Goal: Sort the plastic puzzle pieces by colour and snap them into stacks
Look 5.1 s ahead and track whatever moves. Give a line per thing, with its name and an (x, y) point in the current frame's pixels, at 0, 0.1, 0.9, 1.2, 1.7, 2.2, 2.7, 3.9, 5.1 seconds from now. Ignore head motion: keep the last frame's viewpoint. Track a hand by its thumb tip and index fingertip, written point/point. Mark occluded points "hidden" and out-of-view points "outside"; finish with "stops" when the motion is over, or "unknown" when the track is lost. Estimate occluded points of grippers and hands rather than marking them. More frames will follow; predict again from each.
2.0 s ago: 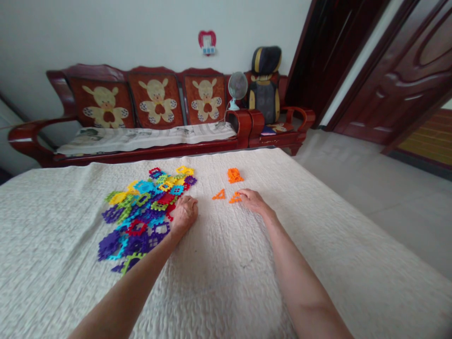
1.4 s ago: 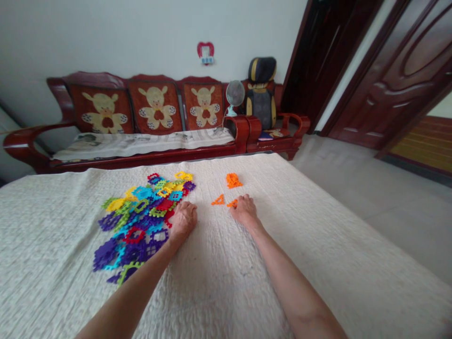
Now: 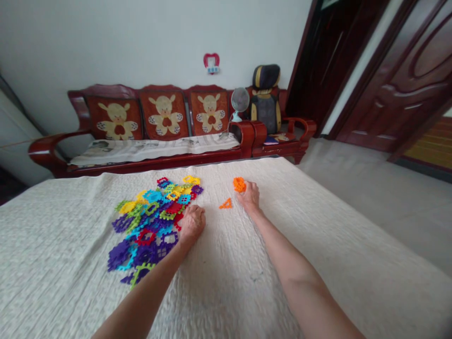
orange triangle piece: (227, 204) (227, 204) (225, 207) (233, 211) (234, 214) (231, 217) (239, 219) (241, 190) hidden
right hand: (238, 192)/(244, 183) (238, 191)/(243, 182) (231, 210)/(224, 207) (238, 213)/(231, 215) (238, 218)/(232, 211) (238, 218)/(232, 214) (237, 220)/(240, 212) (238, 194)/(245, 183) (235, 228)/(234, 222)

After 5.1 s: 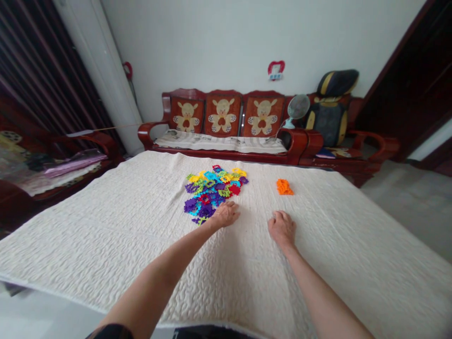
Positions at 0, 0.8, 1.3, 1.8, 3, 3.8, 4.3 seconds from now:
yellow puzzle piece: hidden hidden hidden hidden (203, 176) (203, 173) (213, 171)
left hand: (237, 212)/(237, 212) (236, 196)/(237, 188) (233, 199)/(235, 194) (227, 182)/(227, 183) (205, 172)/(201, 169) (205, 175)/(204, 168) (215, 168)/(211, 163)

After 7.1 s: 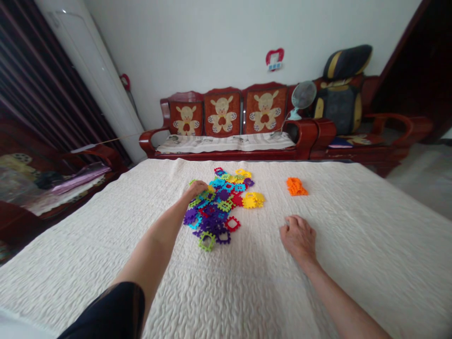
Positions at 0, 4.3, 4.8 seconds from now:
right hand: (288, 225)/(287, 220) (307, 221)/(301, 217) (306, 221)/(300, 218)

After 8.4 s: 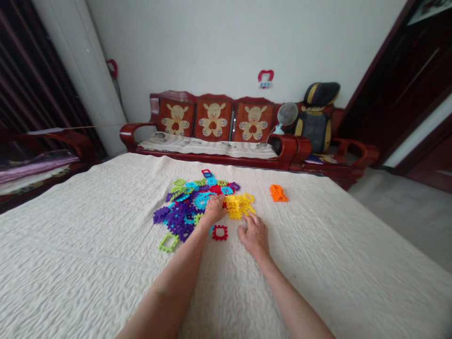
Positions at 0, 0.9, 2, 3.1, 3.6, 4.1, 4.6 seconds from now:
bunch of yellow puzzle pieces: (239, 205) (236, 204) (241, 205) (243, 204) (246, 207) (247, 209) (246, 211)
yellow window piece: hidden hidden hidden hidden hidden (258, 199) (286, 211)
left hand: (224, 208)/(226, 200) (219, 203)/(225, 198) (233, 204)/(232, 199) (236, 206)/(236, 199) (240, 210)/(243, 204) (237, 206)/(240, 204) (237, 206)/(238, 203)
right hand: (243, 226)/(243, 218) (234, 216)/(237, 204) (241, 210)/(246, 198) (246, 210)/(245, 202) (249, 208)/(248, 206) (257, 201)/(255, 199) (285, 215)/(285, 211)

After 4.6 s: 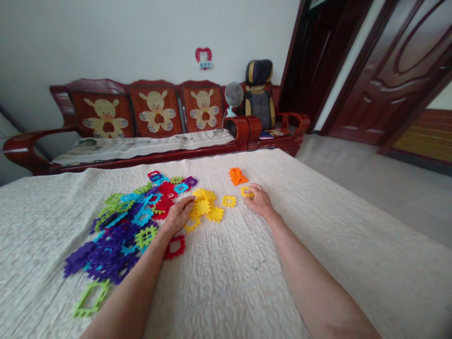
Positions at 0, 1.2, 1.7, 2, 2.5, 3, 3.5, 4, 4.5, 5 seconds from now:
bunch of yellow puzzle pieces: (205, 207) (205, 207) (212, 205) (214, 207) stops
red square frame piece: (174, 247) (174, 247) (174, 247) (174, 247) (170, 238) (174, 229) (184, 224) (172, 209) (164, 210) (164, 210)
left hand: (194, 204)/(196, 200) (185, 198)/(186, 196) (206, 195)/(204, 192) (197, 202)/(196, 194) (174, 240)/(175, 226) (204, 192)/(205, 188) (193, 225)/(193, 214) (171, 215)/(173, 205) (189, 204)/(195, 200) (192, 205)/(198, 201)

